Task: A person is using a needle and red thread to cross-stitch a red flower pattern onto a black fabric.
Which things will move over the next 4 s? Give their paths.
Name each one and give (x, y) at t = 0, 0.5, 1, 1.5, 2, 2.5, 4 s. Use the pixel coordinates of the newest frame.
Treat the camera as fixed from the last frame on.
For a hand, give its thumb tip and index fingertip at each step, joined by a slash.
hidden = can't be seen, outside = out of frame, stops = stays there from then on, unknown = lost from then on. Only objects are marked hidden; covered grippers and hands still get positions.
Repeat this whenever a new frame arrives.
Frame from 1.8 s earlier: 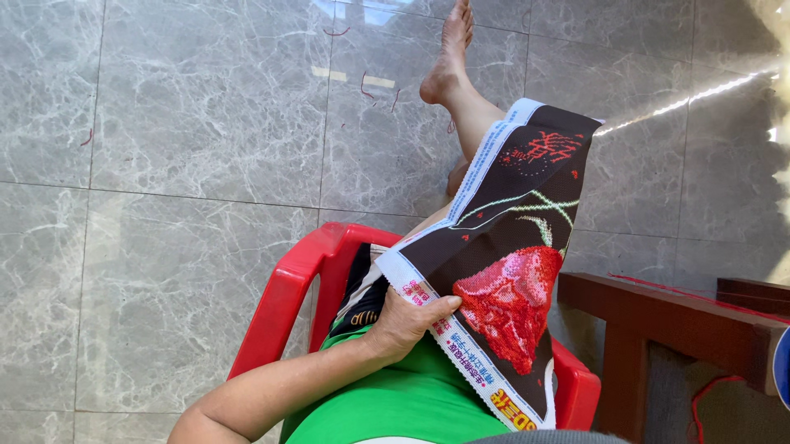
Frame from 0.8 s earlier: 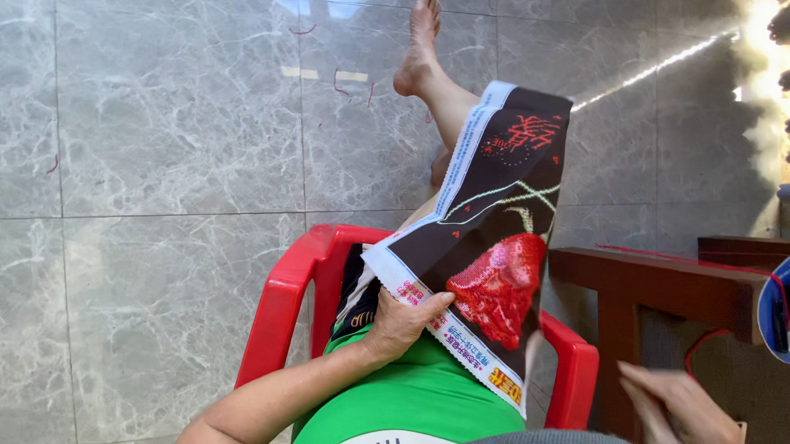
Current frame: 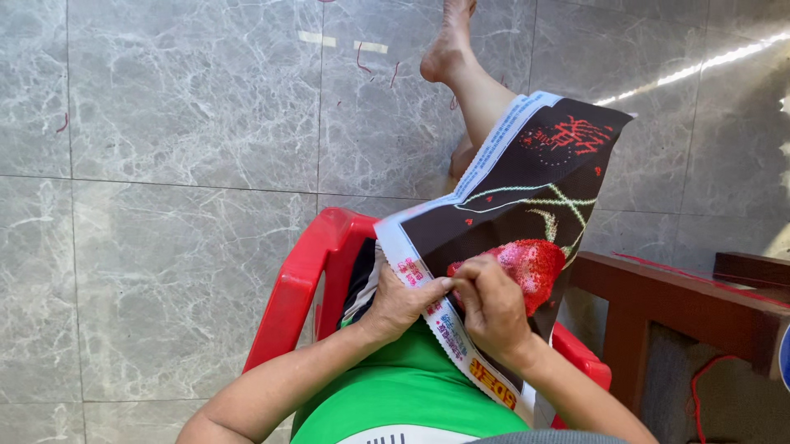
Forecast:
needle with red thread: (454, 279) (663, 252) (540, 272) (456, 286) (463, 289) stops
left hand: (450, 274)/(435, 250) (448, 278)/(438, 254) (451, 282)/(438, 259) (450, 283)/(442, 251) (449, 282)/(440, 246) (449, 282)/(442, 246) (452, 281)/(449, 238)
right hand: (466, 276)/(464, 277) (756, 232)/(750, 228) unknown

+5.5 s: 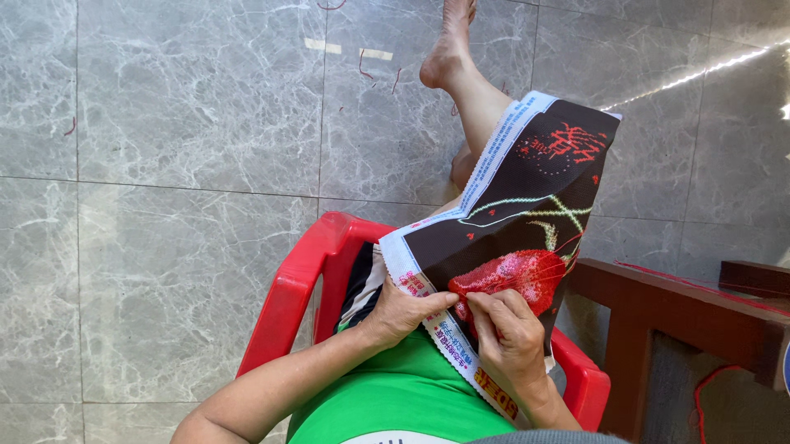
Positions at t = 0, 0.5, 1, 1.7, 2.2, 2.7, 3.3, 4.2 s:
needle with red thread: (465, 296) (466, 295) (465, 294) (464, 294) (464, 293) (464, 292) (447, 269) (427, 204)
left hand: (458, 294)/(439, 249) (457, 295)/(438, 249) (457, 294)/(439, 250) (454, 287)/(448, 252) (456, 289)/(445, 281) (457, 290)/(454, 277) (452, 274)/(439, 269) (441, 247)/(436, 239)
right hand: (475, 304)/(469, 294) (475, 303)/(469, 293) (474, 301)/(468, 293) (471, 299)/(468, 294) (470, 297)/(469, 294) (468, 297)/(469, 294) (452, 266)/(451, 263) (429, 192)/(431, 205)

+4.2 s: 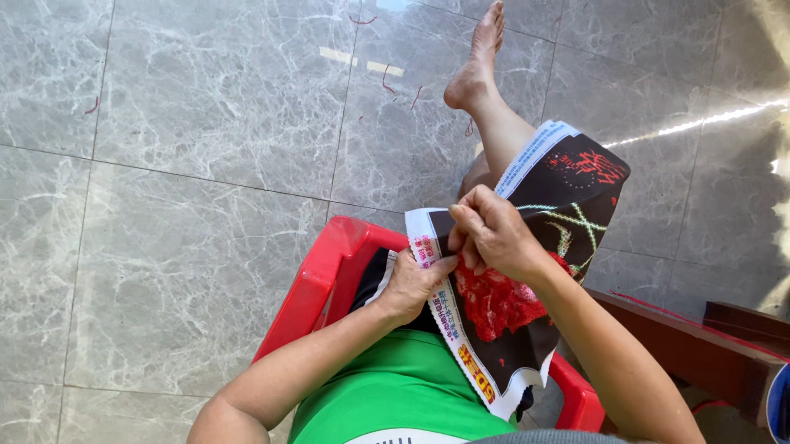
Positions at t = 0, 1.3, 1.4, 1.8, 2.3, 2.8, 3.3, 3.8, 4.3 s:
black cross-stitch fabric with red flower: (512, 281) (511, 253) stops
needle with red thread: (452, 216) (678, 153) (585, 204) (476, 275) (476, 273) (475, 272) (472, 275) (475, 280) (475, 285)
left hand: (457, 259)/(453, 252) (460, 265)/(453, 261) (463, 277)/(454, 265) (460, 271)/(458, 264) (461, 271)/(455, 268) (460, 270)/(458, 267) (469, 260)/(462, 250) (471, 273)/(465, 256) (472, 276)/(464, 255)
right hand: (455, 205)/(456, 217) (708, 149)/(705, 140) (598, 211)/(594, 195) (486, 290)/(485, 274) (488, 287)/(481, 273) (489, 287)/(479, 272) (480, 284)/(477, 275) (477, 291)/(477, 279) (473, 293)/(476, 286)

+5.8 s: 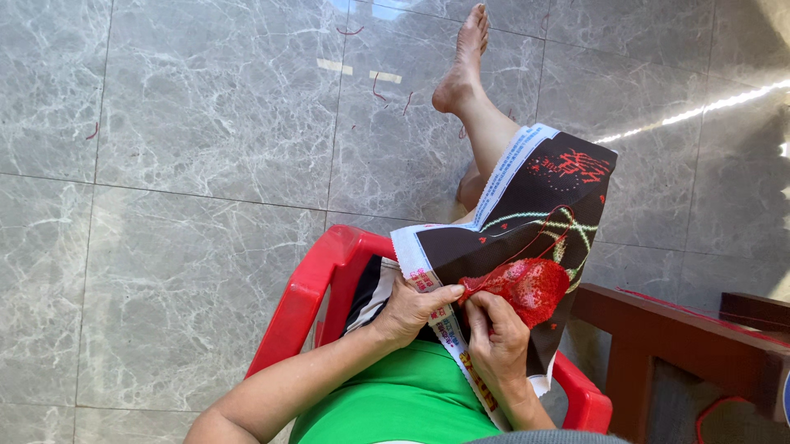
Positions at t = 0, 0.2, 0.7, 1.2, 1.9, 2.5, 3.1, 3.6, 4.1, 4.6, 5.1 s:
needle with red thread: (468, 297) (468, 294) (467, 295) (463, 282) (467, 240) (566, 147) (680, 136) (597, 189) (479, 266) (507, 279) (476, 274)
left hand: (463, 288)/(458, 264) (463, 287)/(457, 268) (462, 287)/(454, 270) (462, 289)/(454, 288) (457, 276)/(453, 268) (456, 277)/(438, 269) (456, 261)/(443, 268) (464, 278)/(447, 271) (465, 283)/(445, 275) (463, 268)/(442, 274) (462, 271)/(443, 276)
right hand: (471, 304)/(468, 304) (470, 301)/(470, 298) (468, 300)/(471, 297) (470, 285)/(471, 286) (473, 239)/(474, 248) (612, 91)/(609, 97) (721, 119)/(716, 124) (604, 190)/(598, 183) (489, 255)/(487, 257) (518, 286)/(515, 280) (486, 283)/(481, 274)

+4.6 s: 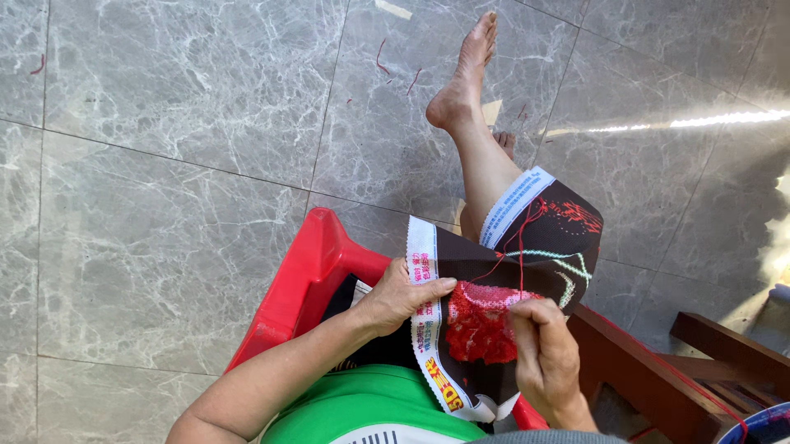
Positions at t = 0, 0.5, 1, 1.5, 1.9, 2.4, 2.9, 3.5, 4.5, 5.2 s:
needle with red thread: (505, 308) (469, 298) (468, 296) (467, 294) (467, 294) (467, 298) (470, 300) (469, 302) (469, 290) (463, 195)
left hand: (454, 285)/(429, 289) (453, 289)/(430, 292) (451, 289)/(427, 293) (451, 288)/(435, 292) (453, 288)/(441, 291) (456, 292)/(427, 294) (458, 297)/(436, 295) (461, 300)/(453, 293) (457, 286)/(433, 287) (468, 294)/(461, 287)
right hand: (517, 318)/(514, 311) (480, 309)/(475, 298) (477, 306)/(473, 297) (478, 303)/(472, 294) (479, 303)/(472, 296) (477, 305)/(472, 298) (477, 308)/(474, 301) (475, 308)/(475, 302) (473, 297)/(475, 289) (472, 191)/(468, 211)

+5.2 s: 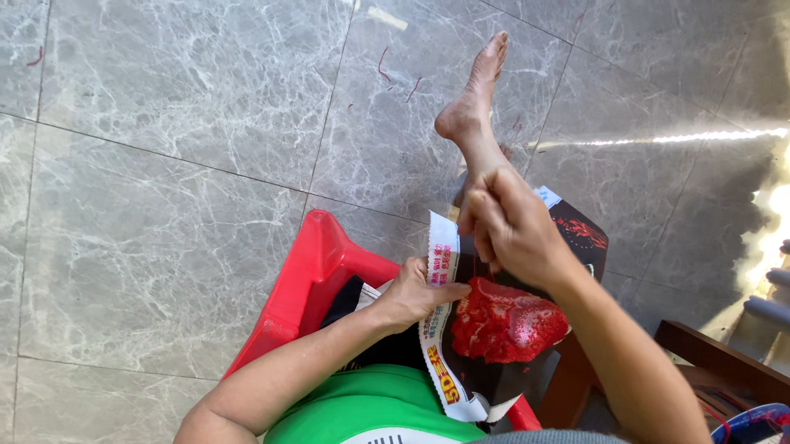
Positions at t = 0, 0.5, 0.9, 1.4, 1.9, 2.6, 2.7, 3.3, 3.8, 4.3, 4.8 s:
needle with red thread: (470, 197) (714, 5) (735, 80) (478, 277) (473, 285) (458, 308) (478, 300) (472, 292) stops
left hand: (469, 294)/(462, 287) (455, 277)/(451, 282) (454, 275)/(444, 282) (453, 283)/(446, 280) (455, 299)/(448, 282) (462, 297)/(434, 300) (460, 298)/(437, 302) (460, 298)/(445, 304) (461, 299)/(448, 303) (462, 299)/(439, 303) (462, 300)/(447, 301)
right hand: (479, 193)/(474, 213) (710, 20)/(753, 2) outside/(775, 91) (496, 267)/(484, 266) (479, 273)/(479, 272) (469, 312)/(472, 302) (485, 314)/(485, 300) (492, 307)/(479, 290) (493, 308)/(479, 292) (491, 306)/(478, 290) (487, 304)/(477, 290)

